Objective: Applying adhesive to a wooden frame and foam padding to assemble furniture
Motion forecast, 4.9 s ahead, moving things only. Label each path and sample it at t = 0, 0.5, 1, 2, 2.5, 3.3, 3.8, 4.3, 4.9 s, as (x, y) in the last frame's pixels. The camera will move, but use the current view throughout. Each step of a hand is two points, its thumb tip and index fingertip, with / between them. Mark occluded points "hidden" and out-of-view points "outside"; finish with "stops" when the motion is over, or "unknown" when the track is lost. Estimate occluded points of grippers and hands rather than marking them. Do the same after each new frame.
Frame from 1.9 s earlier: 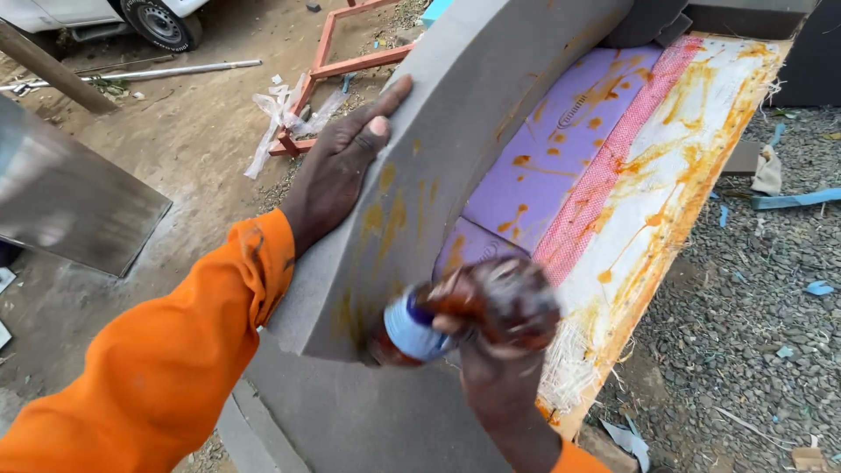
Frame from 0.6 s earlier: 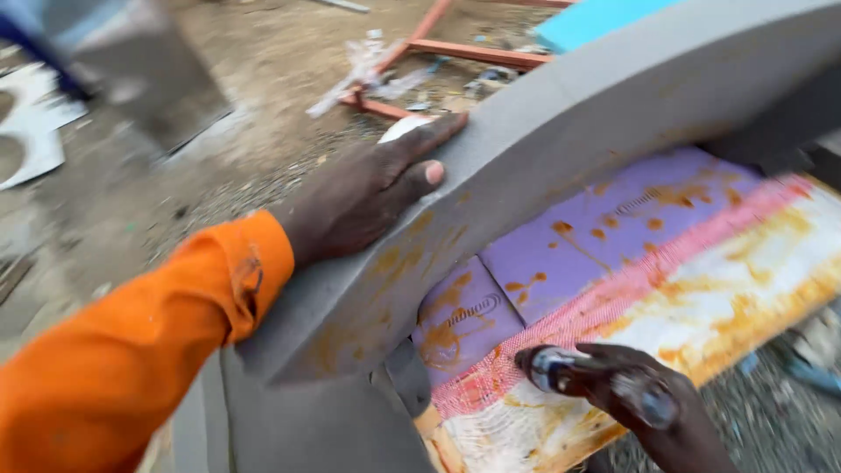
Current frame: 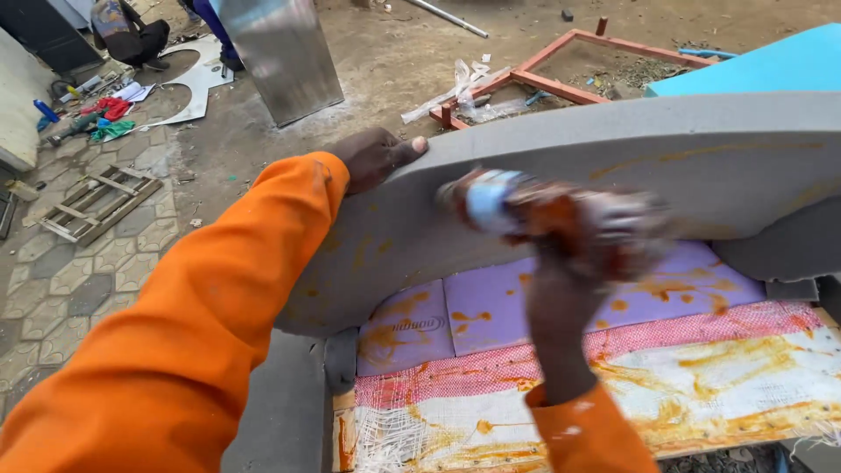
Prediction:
plastic bottle of brown glue: (552, 217) (524, 199) (529, 154) (515, 238) (544, 234) (773, 205) (814, 213) outside (695, 237)
large grey foam sheet: (585, 168) (570, 147) (525, 204) (560, 183) (572, 175) (561, 192) (560, 197) (572, 202) (558, 196)
left hand: (415, 139)/(399, 176) (434, 129)/(421, 151) (437, 124)/(424, 149) (430, 152)/(415, 189) (429, 155)/(405, 189) (572, 110)/(535, 145) (576, 117)/(543, 160) (577, 126)/(548, 165) (563, 116)/(536, 155)
right hand: (574, 251)/(588, 224) (467, 253)/(489, 230) (489, 209)/(523, 194) (520, 265)/(565, 271) (560, 223)/(572, 240) (768, 195)/(781, 215) (790, 202)/outside outside (711, 239)/(743, 258)

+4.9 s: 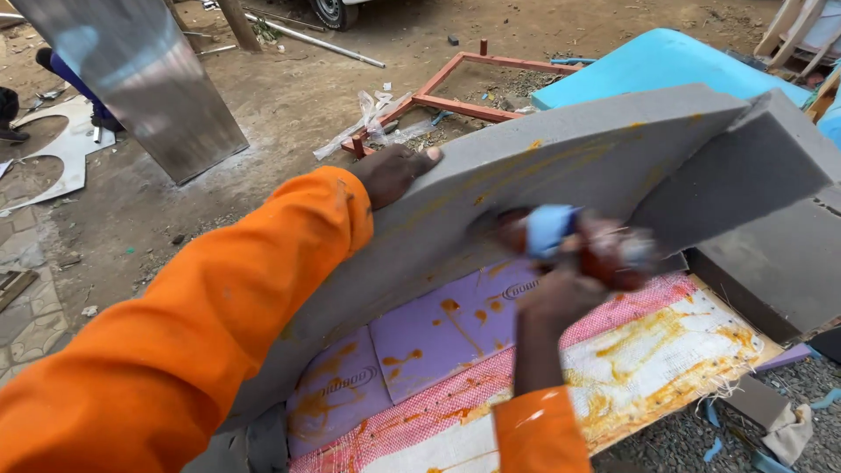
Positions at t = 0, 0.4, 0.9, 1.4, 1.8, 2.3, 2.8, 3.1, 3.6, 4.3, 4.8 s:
plastic bottle of brown glue: (576, 240) (646, 203) (567, 222) (454, 352) (403, 469) (414, 457) (377, 346) (383, 372) (364, 359) (353, 402) (345, 426)
large grey foam sheet: (453, 223) (452, 220) (434, 234) (434, 241) (394, 241) stops
left hand: (436, 152)/(421, 191) (435, 135)/(418, 183) (442, 153)/(420, 193) (450, 158)/(444, 171) (375, 409)/(426, 405) (390, 406)/(412, 420) (356, 304)/(369, 308) (362, 345)/(352, 338) (335, 323)/(352, 324) (332, 359)/(342, 396) (326, 383)/(333, 392)
right hand: (587, 241)/(617, 252) (636, 202)/(661, 222) (559, 226)/(612, 253) (437, 357)/(459, 329) outside/(407, 468) (416, 472)/(407, 453) (366, 388)/(364, 376) (363, 398)/(362, 397) (354, 392)/(354, 388) (346, 417)/(342, 415) (337, 437)/(342, 443)

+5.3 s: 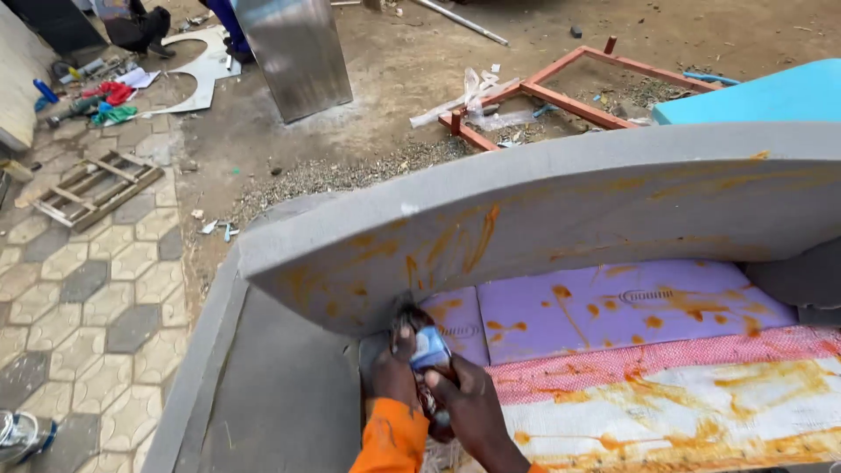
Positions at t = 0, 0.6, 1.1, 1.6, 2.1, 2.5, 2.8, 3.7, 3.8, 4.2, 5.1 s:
plastic bottle of brown glue: (427, 365) (421, 372) (408, 378) (375, 367) (433, 347) (442, 350) (441, 298) (525, 279) (506, 312) (499, 321) (544, 288)
left hand: (411, 330)/(407, 347) (402, 350)/(405, 367) (384, 350)/(396, 379) (344, 330)/(365, 339) (413, 303)/(419, 324) (425, 322)/(415, 309) (415, 259)/(417, 257) (511, 242)/(498, 231) (498, 275)/(480, 270) (492, 287)/(474, 297) (531, 252)/(533, 267)
right hand: (429, 374)/(428, 376) (423, 378)/(423, 380) (413, 391)/(421, 397) (378, 385)/(376, 381) (436, 359)/(432, 361) (447, 362)/(447, 367) (443, 327)/(441, 332) (524, 307)/(521, 312) (512, 324)/(508, 329) (504, 333)/(502, 338) (549, 312)/(539, 311)

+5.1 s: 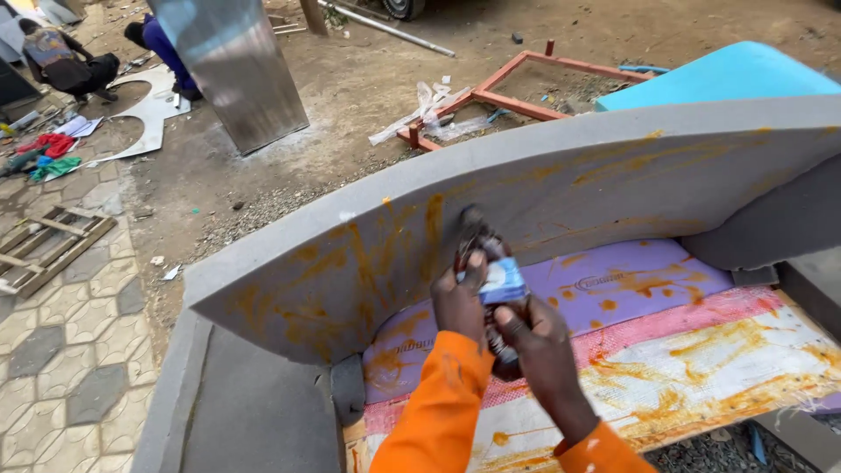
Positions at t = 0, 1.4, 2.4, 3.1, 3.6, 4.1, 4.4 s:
plastic bottle of brown glue: (495, 292) (512, 255) (494, 313) (564, 269) (578, 261) (525, 288) (525, 311)
left hand: (480, 259)/(485, 272) (497, 216)/(502, 234) (482, 299)/(469, 282) (544, 237)/(541, 244) (550, 228)/(546, 252) (500, 251)/(500, 251) (497, 279)/(495, 309)
right hand: (500, 314)/(494, 314) (519, 273)/(516, 268) (498, 323)/(494, 324) (567, 290)/(560, 286) (584, 285)/(578, 288) (548, 303)/(535, 300) (548, 318)/(548, 322)

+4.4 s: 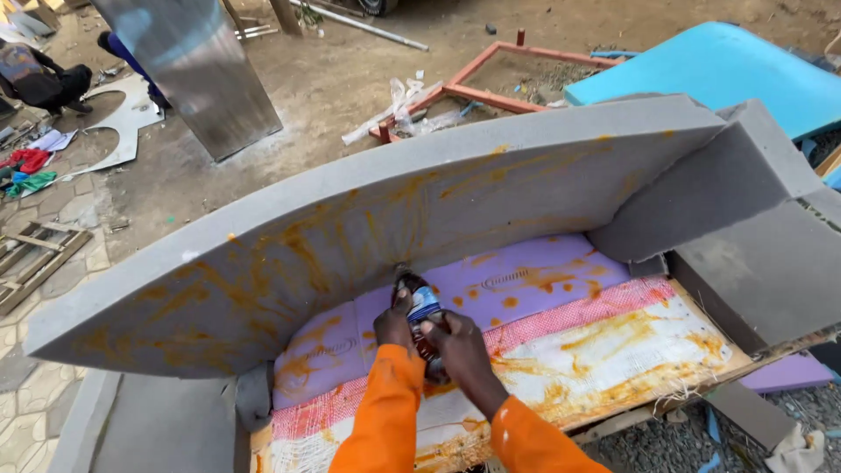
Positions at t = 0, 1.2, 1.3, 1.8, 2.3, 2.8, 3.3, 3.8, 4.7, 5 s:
plastic bottle of brown glue: (423, 322) (525, 270) (516, 285) (471, 297) (459, 309) (443, 315) (515, 282) (551, 261) (631, 215) (607, 258)
left hand: (405, 290)/(411, 318) (518, 261)/(490, 247) (500, 272)/(480, 250) (450, 293)/(434, 277) (440, 331)/(441, 286) (436, 290)/(437, 299) (494, 242)/(493, 252) (539, 213)/(529, 216) (619, 174)/(608, 183) (591, 230)/(586, 230)
right hand: (426, 331)/(429, 334) (530, 282)/(528, 289) (522, 292)/(519, 296) (476, 303)/(477, 304) (460, 315)/(466, 327) (450, 323)/(449, 322) (515, 289)/(513, 291) (551, 273)/(547, 279) (625, 224)/(621, 226) (611, 262)/(606, 261)

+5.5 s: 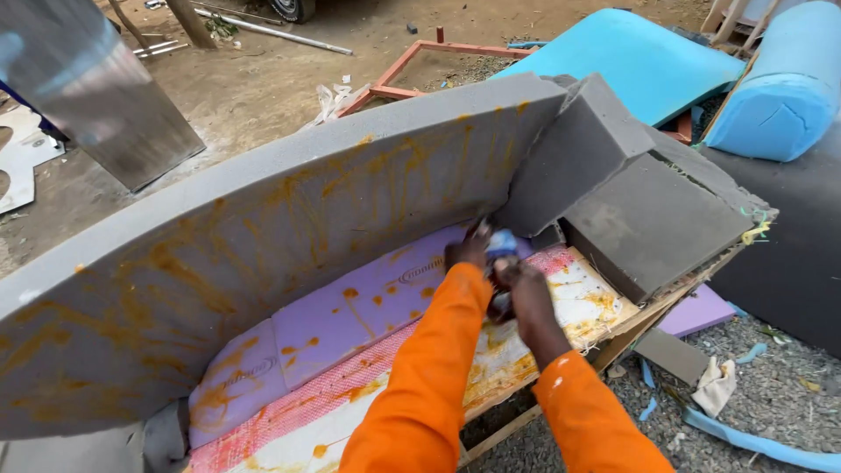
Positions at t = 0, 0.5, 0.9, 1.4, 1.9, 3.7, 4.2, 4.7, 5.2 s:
plastic bottle of brown glue: (497, 265) (480, 278) (475, 273) (461, 283) (449, 278) (272, 446) (329, 263) (302, 285) (359, 281)
left hand: (494, 236)/(481, 229) (492, 251)/(461, 248) (465, 240)/(455, 254) (449, 272)/(447, 258) (441, 246)/(438, 256) (284, 399)/(297, 398) outside outside outside
right hand: (500, 261)/(498, 261) (484, 279)/(480, 286) (472, 273)/(469, 274) (461, 278)/(461, 282) (438, 284)/(435, 284) (229, 437)/(204, 422) (314, 293)/(310, 273) (291, 301)/(288, 292) (349, 307)/(351, 298)

